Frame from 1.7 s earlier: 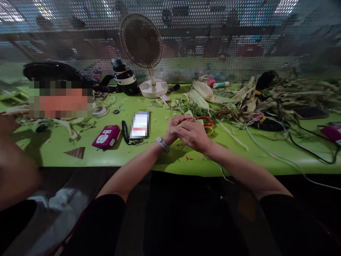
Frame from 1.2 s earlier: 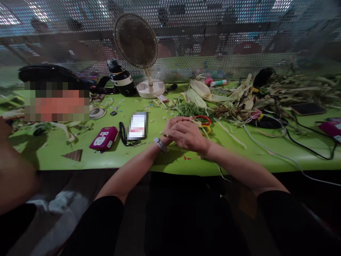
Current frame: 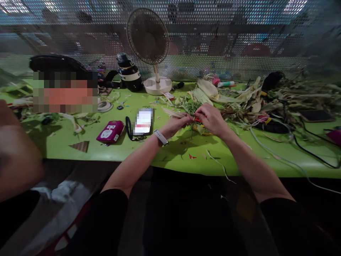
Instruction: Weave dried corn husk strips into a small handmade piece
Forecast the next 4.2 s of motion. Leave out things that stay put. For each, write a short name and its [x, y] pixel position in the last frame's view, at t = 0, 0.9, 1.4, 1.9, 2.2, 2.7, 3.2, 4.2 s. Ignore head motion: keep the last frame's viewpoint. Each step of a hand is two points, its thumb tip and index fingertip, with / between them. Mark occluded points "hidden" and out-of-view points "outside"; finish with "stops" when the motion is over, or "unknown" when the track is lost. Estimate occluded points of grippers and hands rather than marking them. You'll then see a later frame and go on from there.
left hand: [193, 118]/[192, 122] [193, 114]/[190, 113] [191, 110]/[189, 111] [191, 111]/[189, 110] [194, 113]/[190, 113] [192, 114]/[192, 110] [197, 119]/[196, 116] [197, 125]/[195, 122]
right hand: [194, 114]/[196, 117] [197, 118]/[198, 119] [196, 116]/[198, 118] [187, 124]/[189, 127] [187, 129]/[188, 131] [202, 105]/[202, 112] [196, 108]/[198, 111] [188, 122]/[186, 118]

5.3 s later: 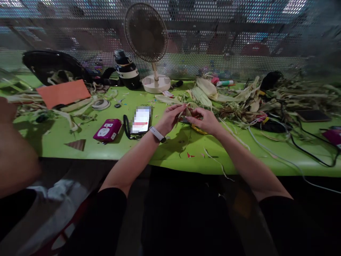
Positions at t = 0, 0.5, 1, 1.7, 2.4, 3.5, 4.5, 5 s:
left hand: [187, 106]/[186, 107] [182, 103]/[180, 105] [186, 110]/[185, 109] [188, 102]/[183, 116] [184, 102]/[184, 108] [190, 107]/[185, 115] [192, 112]/[184, 111] [187, 108]/[181, 100]
right hand: [186, 118]/[192, 119] [185, 123]/[188, 122] [187, 120]/[190, 120] [194, 112]/[190, 112] [193, 113]/[191, 112] [193, 109]/[194, 112] [195, 107]/[197, 110] [189, 111]/[200, 98]

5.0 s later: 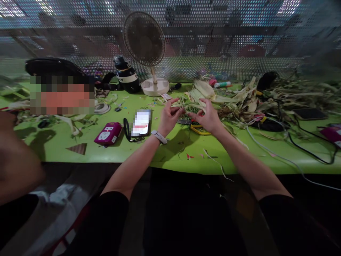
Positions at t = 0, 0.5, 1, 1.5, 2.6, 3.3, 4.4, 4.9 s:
woven corn husk strips: [185, 112] [186, 112] [194, 112] [194, 111] [192, 111] [194, 124] [197, 116] [194, 119]
left hand: [185, 109]/[179, 102] [185, 115]/[183, 108] [192, 119]/[190, 111] [192, 116]/[189, 105] [184, 110]/[178, 106] [194, 128]/[190, 121] [197, 126]/[190, 118] [187, 118]/[182, 110]
right hand: [188, 113]/[198, 100] [189, 118]/[189, 120] [196, 107]/[195, 107] [197, 105]/[197, 104] [202, 104]/[204, 96] [191, 111]/[191, 115] [194, 107]/[194, 113] [202, 111]/[200, 118]

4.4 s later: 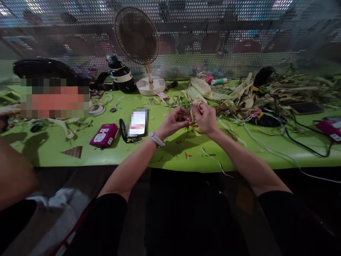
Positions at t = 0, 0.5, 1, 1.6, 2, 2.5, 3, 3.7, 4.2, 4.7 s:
woven corn husk strips: [193, 114] [191, 118] [191, 124] [186, 112] [186, 111] [185, 111] [185, 112] [186, 110] [186, 111] [189, 111]
left hand: [194, 125]/[186, 116] [184, 117]/[178, 108] [184, 126]/[182, 117] [189, 119]/[179, 114] [187, 118]/[180, 114] [184, 115]/[181, 113] [185, 116]/[183, 115] [185, 117]/[184, 115] [185, 117]/[183, 115] [182, 113]/[181, 111]
right hand: [190, 105]/[191, 111] [198, 109]/[197, 116] [203, 119]/[204, 120] [194, 113]/[192, 108] [185, 117]/[186, 118] [186, 116]/[189, 117] [187, 118]/[189, 118] [188, 117]/[189, 117] [190, 115]/[188, 113] [196, 100]/[196, 108]

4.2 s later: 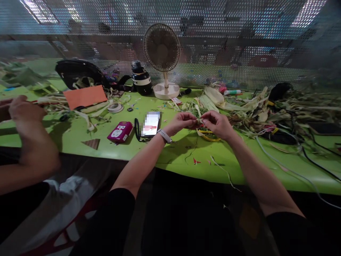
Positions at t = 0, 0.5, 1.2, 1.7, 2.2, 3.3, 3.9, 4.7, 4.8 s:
woven corn husk strips: [199, 117] [203, 118] [205, 121] [201, 123] [203, 117] [196, 115] [199, 115] [198, 116] [199, 118]
left hand: [197, 123]/[195, 121] [196, 119]/[195, 117] [198, 123]/[195, 122] [194, 129]/[197, 127] [205, 126]/[200, 128] [202, 116]/[195, 118] [201, 115]/[199, 108] [202, 118]/[196, 122] [204, 121]/[198, 125]
right hand: [202, 122]/[201, 120] [211, 109]/[209, 115] [209, 108]/[210, 116] [207, 110]/[207, 117] [201, 114]/[200, 119] [196, 125]/[197, 123] [200, 123]/[201, 120] [200, 120]/[203, 117] [201, 116]/[202, 118]

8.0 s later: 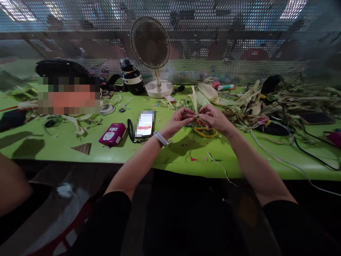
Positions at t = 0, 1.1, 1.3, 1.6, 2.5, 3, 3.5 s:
woven corn husk strips: [196, 111] [189, 112] [189, 112] [187, 114] [194, 115] [194, 117] [194, 121]
left hand: [195, 120]/[192, 114] [192, 113]/[188, 114] [191, 114]/[188, 113] [186, 113]/[184, 113] [196, 115]/[191, 118] [195, 114]/[190, 117] [196, 117]/[193, 120]
right hand: [196, 117]/[200, 115] [194, 119]/[194, 120] [194, 118]/[195, 120] [194, 118]/[195, 120] [195, 111]/[194, 120] [195, 114]/[199, 112] [196, 114]/[198, 112]

